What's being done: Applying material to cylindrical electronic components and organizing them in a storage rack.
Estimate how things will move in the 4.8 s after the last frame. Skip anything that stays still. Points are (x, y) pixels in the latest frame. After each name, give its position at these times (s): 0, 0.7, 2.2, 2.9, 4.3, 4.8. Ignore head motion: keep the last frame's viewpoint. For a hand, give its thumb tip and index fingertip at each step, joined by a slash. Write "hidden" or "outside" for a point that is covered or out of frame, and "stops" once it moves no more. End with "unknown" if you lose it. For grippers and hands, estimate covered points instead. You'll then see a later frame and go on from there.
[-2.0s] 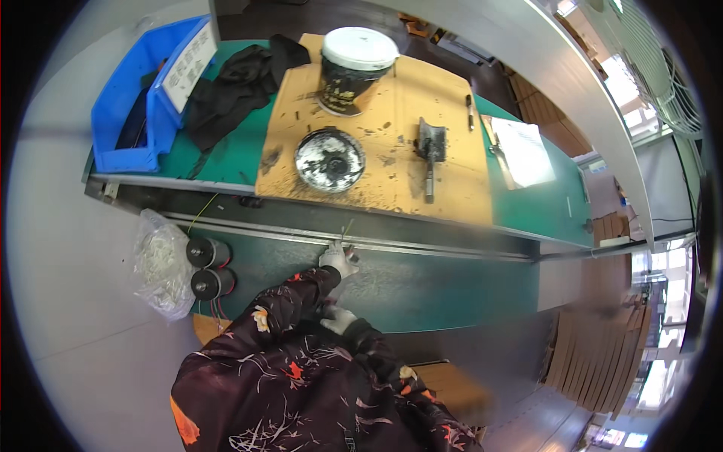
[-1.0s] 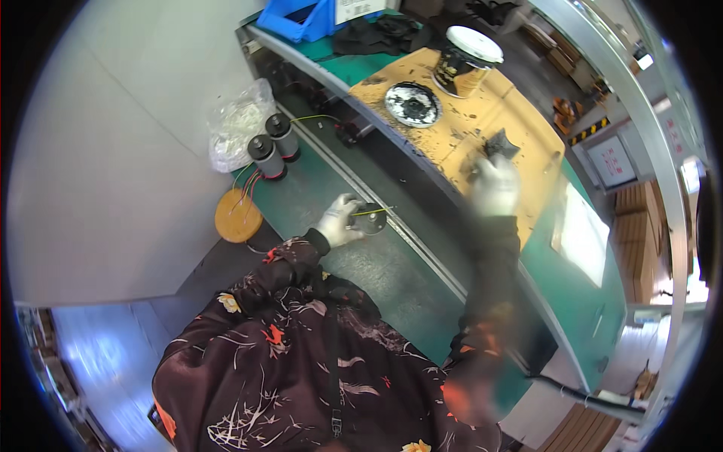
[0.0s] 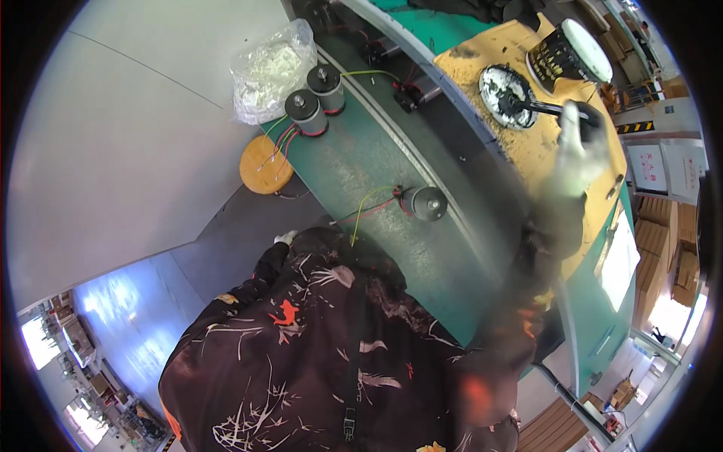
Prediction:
black-handled applicator brush: (544, 108) (464, 218) (570, 194) (569, 193) (537, 178) (540, 170)
black-topped cylindrical motor with wires: (424, 203) (424, 203) (424, 203) (427, 195) (363, 109) (363, 109)
grey cylindrical motor with wires: (416, 94) (416, 94) (416, 94) (416, 94) (438, 125) (450, 142)
left hand: (298, 234)/(299, 233) (299, 238)/(294, 241) (396, 211)/(395, 178) (425, 211)/(428, 174) (425, 145)/(434, 121) (428, 168)/(430, 160)
right hand: (567, 110)/(570, 113) (482, 214)/(483, 217) (599, 204)/(589, 194) (597, 206)/(588, 196) stops

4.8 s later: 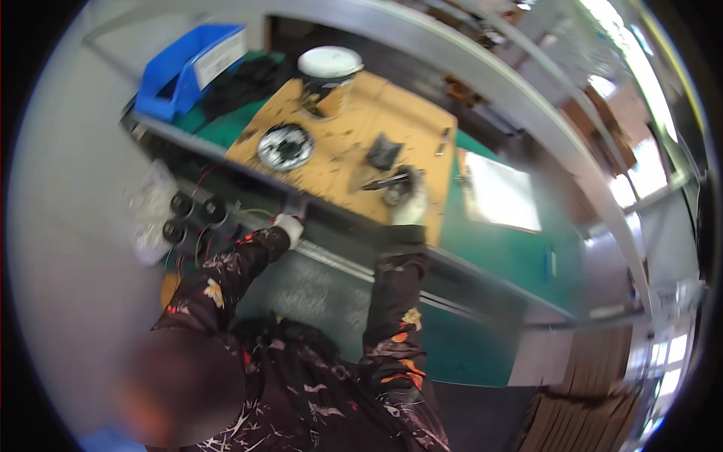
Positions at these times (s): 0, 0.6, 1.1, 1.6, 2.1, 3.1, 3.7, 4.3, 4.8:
black-handled applicator brush: (386, 182) (389, 191) (394, 185) (346, 157) (307, 130) (305, 242) (302, 244) (322, 143) (313, 163)
grey cylindrical motor with wires: (295, 209) (296, 264) (293, 265) (287, 271) stops
left hand: (293, 240)/(292, 233) (310, 283)/(301, 270) (305, 278)/(294, 249) (274, 304)/(271, 297) (241, 325)/(241, 324) (240, 331)/(236, 333) stops
right hand: (416, 171)/(402, 171) (412, 173)/(398, 175) (420, 165)/(406, 166) (380, 139)/(374, 142) (308, 111)/(318, 115) (308, 229)/(315, 233) (304, 232)/(312, 234) (322, 134)/(327, 136) (305, 151)/(309, 152)

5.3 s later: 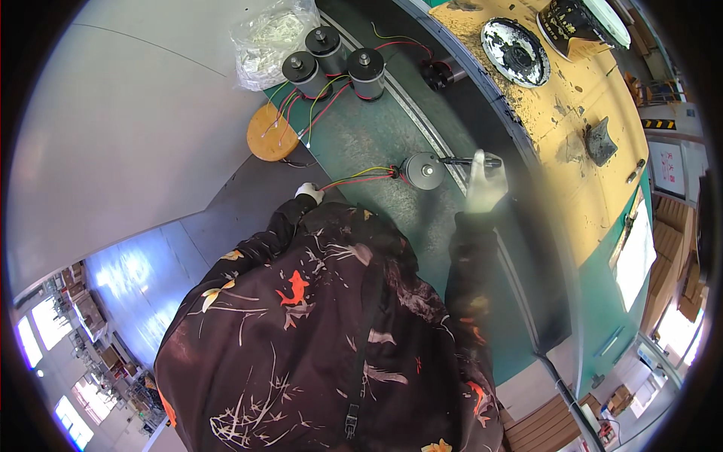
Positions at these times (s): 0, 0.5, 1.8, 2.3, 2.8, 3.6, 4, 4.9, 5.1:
black-handled applicator brush: (463, 162) (462, 161) (440, 196) (442, 195) (585, 192) (589, 167) stops
black-topped cylindrical motor with wires: (366, 72) (366, 72) (366, 72) (366, 72) (366, 72) (366, 72) (367, 74) (375, 231) (364, 243)
grey cylindrical motor with wires: (423, 171) (423, 171) (423, 171) (423, 171) (423, 171) (427, 172) (395, 204) (225, 288) (201, 236)
left hand: (323, 193)/(317, 192) (322, 192)/(316, 191) (323, 192)/(317, 192) (322, 193)/(316, 193) (322, 189)/(316, 186) (377, 152)/(381, 160) (364, 59)/(379, 73) (379, 211)/(374, 208) (373, 235)/(370, 229)
right hand: (480, 152)/(482, 159) (475, 151)/(478, 159) (448, 195)/(456, 195) (457, 193)/(463, 194) (571, 193)/(585, 184) (444, 171)/(424, 160) (416, 214)/(415, 204) (224, 285)/(239, 283) (190, 237)/(208, 238)

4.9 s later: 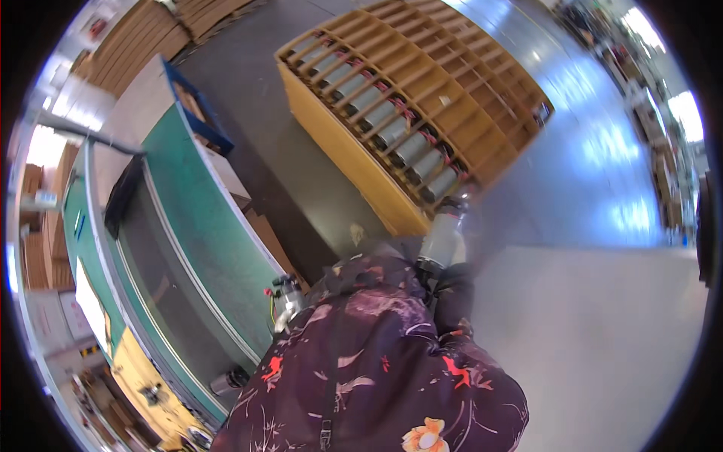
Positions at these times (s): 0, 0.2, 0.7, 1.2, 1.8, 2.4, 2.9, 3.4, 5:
black-topped cylindrical motor with wires: (287, 296) (296, 284) (370, 267) (442, 251) (494, 238) (523, 144) (508, 142) stops
grey cylindrical motor with wires: (443, 237) (463, 294) (496, 304) (485, 187) (474, 177) (481, 166) stops
left hand: (289, 310)/(296, 305) (290, 289)/(297, 287) (358, 283)/(358, 284) (435, 263)/(432, 261) (495, 246)/(485, 247) (527, 152)/(511, 152) (515, 140)/(503, 133) (525, 160)/(515, 150) (544, 117)/(538, 103)
right hand: (448, 232)/(433, 228) (482, 288)/(466, 277) (504, 299)/(501, 298) (496, 196)/(489, 179) (475, 169)/(470, 168) (532, 143)/(527, 136) (519, 140)/(515, 130) (525, 158)/(513, 148) (526, 132)/(525, 134)

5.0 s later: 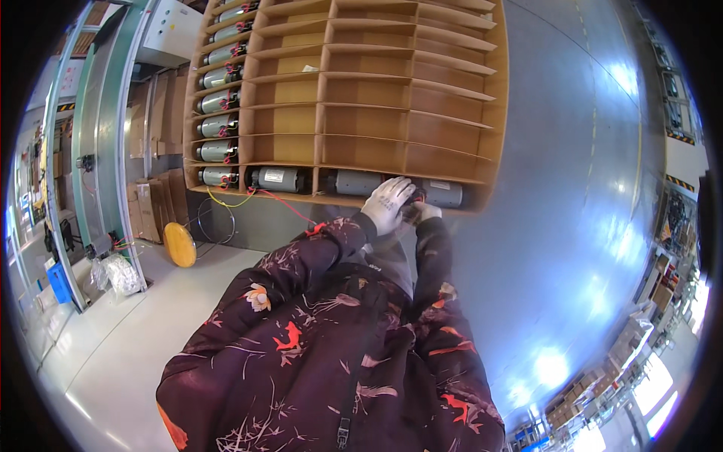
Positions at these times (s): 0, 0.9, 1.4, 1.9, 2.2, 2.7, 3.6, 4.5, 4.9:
left hand: (401, 209)/(411, 183) (387, 217)/(394, 208) (387, 214)/(395, 200) (255, 239)/(239, 223) (249, 233)/(238, 214) (250, 222)/(253, 207) (249, 218)/(250, 209) (248, 213)/(248, 210) (233, 230)/(225, 217)
right hand: (412, 202)/(410, 203) (399, 221)/(409, 203) (400, 208)/(405, 207) (238, 216)/(256, 204) (257, 209)/(267, 204) (274, 200)/(285, 196) (264, 228)/(274, 214) (280, 218)/(289, 214) (196, 192)/(196, 184)

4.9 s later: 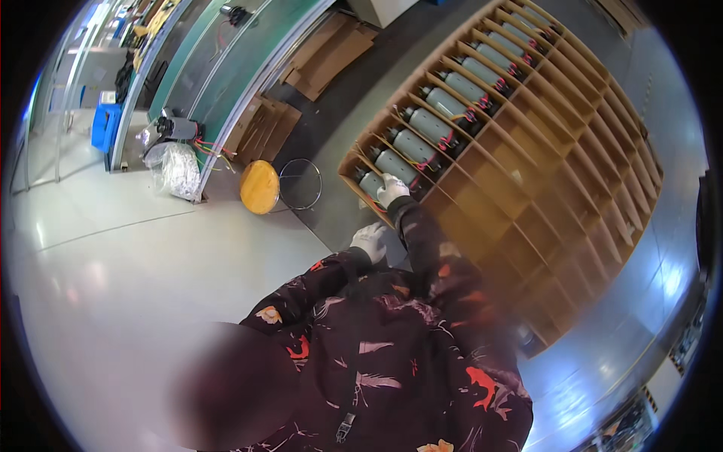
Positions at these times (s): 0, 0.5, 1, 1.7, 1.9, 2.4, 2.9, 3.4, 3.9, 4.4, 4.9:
black-handled applicator brush: hidden hidden (161, 17) (161, 17) (161, 17) (161, 17) (161, 17) (161, 17) (161, 17) (130, 36) (137, 46)
silver-topped cylindrical motor with wires: (235, 15) (235, 15) (235, 15) (235, 15) (229, 23) (214, 46) (186, 54) (189, 61) stops
left hand: (384, 247)/(385, 228) (299, 239)/(297, 237) (300, 250)/(303, 257) (255, 118)/(258, 124) (249, 122)/(253, 130) (222, 79)/(227, 88) (234, 65)/(228, 74) (211, 57)/(200, 62) (221, 95)/(218, 103) (236, 143)/(239, 138) (259, 144)/(263, 139)
right hand: (381, 186)/(384, 176) (392, 190)/(399, 190) (391, 156)/(401, 157) (248, 13)/(248, 5) (245, 21)/(246, 17) (227, 67)/(233, 63) (202, 57)/(207, 59) (172, 24)/(170, 14) (164, 1)/outside (125, 35)/(133, 30) (132, 46)/(139, 42)

